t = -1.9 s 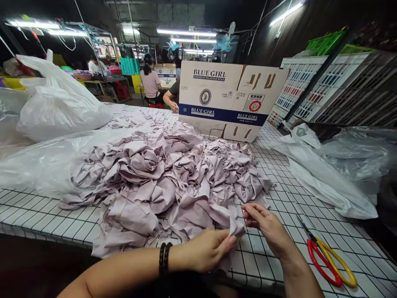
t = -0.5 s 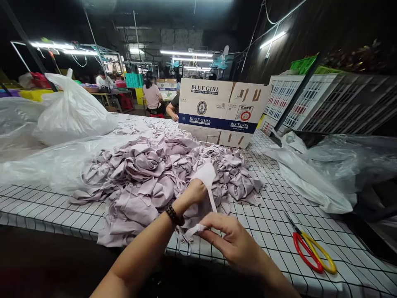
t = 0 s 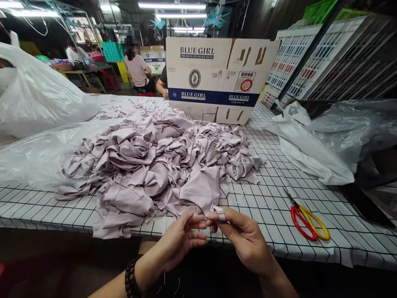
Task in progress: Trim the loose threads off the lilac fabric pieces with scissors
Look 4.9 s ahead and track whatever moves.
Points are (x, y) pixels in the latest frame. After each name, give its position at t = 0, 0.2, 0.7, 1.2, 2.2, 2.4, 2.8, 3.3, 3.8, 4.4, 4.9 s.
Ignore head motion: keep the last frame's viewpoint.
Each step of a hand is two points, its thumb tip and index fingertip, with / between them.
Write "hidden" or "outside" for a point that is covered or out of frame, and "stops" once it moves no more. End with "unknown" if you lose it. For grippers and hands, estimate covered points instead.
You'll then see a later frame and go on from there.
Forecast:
red and yellow scissors: (304, 217) (304, 217) (304, 217) (304, 217) (298, 214) (283, 208) (226, 200) stops
lilac fabric piece: (202, 190) (204, 189) (204, 185) (204, 180) (207, 177) (202, 176) stops
left hand: (195, 211)/(209, 223) (212, 210)/(222, 223) (222, 207)/(227, 212) (217, 196)/(221, 208) (216, 186)/(218, 195) (213, 184)/(218, 193) (208, 184)/(210, 197) (208, 186)/(207, 201) (208, 186)/(211, 197) stops
right hand: (218, 225)/(207, 220) (218, 247)/(202, 249) (222, 207)/(217, 194) (218, 194)/(209, 184) (298, 217)/(309, 220) (276, 210)/(284, 208) (221, 206)/(229, 198) (216, 208)/(225, 199) (217, 210)/(231, 204) (218, 208)/(230, 203) (219, 205)/(232, 204)

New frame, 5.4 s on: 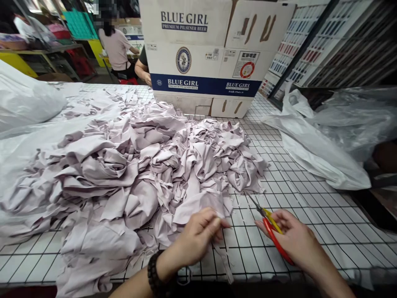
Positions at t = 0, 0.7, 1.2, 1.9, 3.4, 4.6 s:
red and yellow scissors: (270, 225) (209, 231) (253, 218) (217, 212) (215, 219) (227, 236)
lilac fabric piece: (200, 207) (195, 213) (205, 224) (195, 229) (196, 218) (206, 216)
left hand: (224, 221)/(230, 232) (161, 223)/(178, 203) (179, 211)/(174, 218) (197, 265)/(182, 228) (193, 217)/(196, 234) (200, 225)/(206, 238)
right hand: (256, 223)/(272, 227) (206, 233)/(211, 229) (240, 222)/(252, 214) (198, 211)/(212, 202) (196, 228)/(207, 214) (218, 243)/(229, 234)

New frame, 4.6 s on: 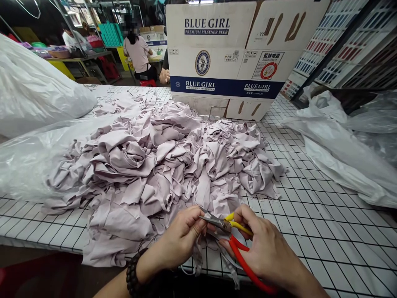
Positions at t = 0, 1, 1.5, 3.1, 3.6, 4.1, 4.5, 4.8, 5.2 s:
red and yellow scissors: (234, 234) (241, 240) (298, 236) (311, 241) stops
lilac fabric piece: (214, 211) (216, 213) (219, 224) hidden (193, 262) (129, 57) hidden hidden hidden
lilac fabric piece: hidden hidden hidden hidden hidden hidden (214, 124) (270, 134) outside
left hand: (208, 218)/(213, 232) (210, 217)/(211, 233) (192, 212)/(199, 219) unknown
right hand: (225, 239)/(237, 232) (229, 239)/(247, 234) (294, 228)/(302, 233) unknown

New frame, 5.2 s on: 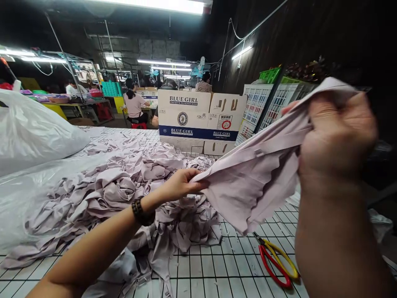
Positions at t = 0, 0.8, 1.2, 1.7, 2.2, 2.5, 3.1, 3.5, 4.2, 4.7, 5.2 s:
red and yellow scissors: (274, 257) (274, 257) (274, 257) (274, 257) (274, 257) (274, 257) (274, 257) (274, 257) (268, 252) (281, 266) (238, 259)
lilac fabric piece: (261, 170) (202, 224) (203, 242) (206, 230) (205, 235) (208, 231) (211, 230) (210, 222) (214, 228) stops
left hand: (211, 185)/(207, 188) (196, 241)/(191, 250) (202, 252)/(207, 267) (209, 258)/(212, 268) (196, 244)/(190, 258) (213, 249)/(216, 282) (220, 234)/(219, 252) (206, 235)/(212, 250) (206, 235)/(210, 250) (217, 237)/(217, 255) (216, 238)/(217, 257)
right hand: (307, 96)/(316, 97) (216, 216)/(222, 224) (210, 235)/(208, 246) (216, 234)/(217, 241) (218, 251)/(221, 260) (222, 260)/(217, 269) (225, 270)/(216, 260) (216, 216)/(210, 221) (269, 260)/(277, 260) (282, 278)/(286, 273) (232, 278)/(244, 265)

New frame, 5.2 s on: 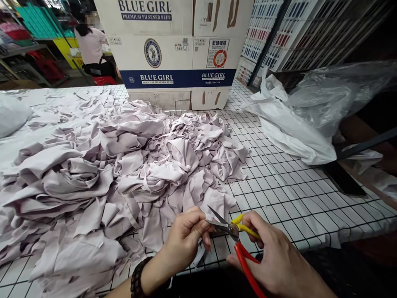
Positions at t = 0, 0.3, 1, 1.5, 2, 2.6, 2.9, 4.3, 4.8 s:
red and yellow scissors: (239, 238) (233, 240) (234, 241) (234, 241) (234, 241) (270, 209) (265, 211) (274, 217) (274, 217)
lilac fabric piece: (210, 200) (208, 199) (207, 199) (207, 200) (207, 199) (201, 213) (197, 213) (189, 215) (188, 206)
left hand: (211, 218)/(214, 235) (212, 221)/(212, 241) (215, 225)/(212, 239) (213, 225)/(213, 238) (212, 225)/(215, 238) (172, 208)/(176, 214) (149, 209)/(153, 211) (216, 252)/(211, 244) (216, 224)/(215, 223)
right hand: (231, 250)/(245, 237) (227, 254)/(241, 238) (227, 250)/(245, 241) (226, 247)/(248, 243) (227, 248)/(248, 244) (262, 205)/(278, 212) (264, 208)/(273, 211) (215, 220)/(220, 225) (203, 196)/(209, 201)

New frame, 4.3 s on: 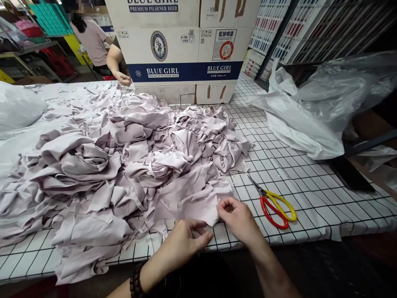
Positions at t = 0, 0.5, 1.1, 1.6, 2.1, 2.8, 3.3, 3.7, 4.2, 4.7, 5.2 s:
red and yellow scissors: (273, 204) (273, 204) (273, 204) (273, 204) (270, 204) (238, 218) (232, 221) (232, 222) (231, 222) (247, 223) (281, 196)
lilac fabric piece: (191, 201) (190, 192) (183, 191) (189, 184) (196, 187) (193, 187) (192, 188) (192, 189) (192, 189) (191, 189) (194, 192)
left hand: (215, 235)/(211, 229) (215, 208)/(215, 209) (210, 208)/(217, 222) (203, 201)/(207, 217) (213, 202)/(214, 213) (211, 203)/(218, 216) (212, 206)/(214, 224) (211, 207)/(217, 221) (210, 206)/(215, 221) (210, 206)/(213, 222) (221, 216)/(231, 209)
right hand: (215, 207)/(220, 212) (204, 183)/(210, 188) (203, 204)/(194, 197) (198, 203)/(187, 202) (270, 207)/(276, 205) (228, 228)/(240, 215) (223, 230)/(234, 217) (229, 229)/(240, 221) (226, 225)/(243, 222) (231, 218)/(251, 221) (249, 212)/(249, 197)

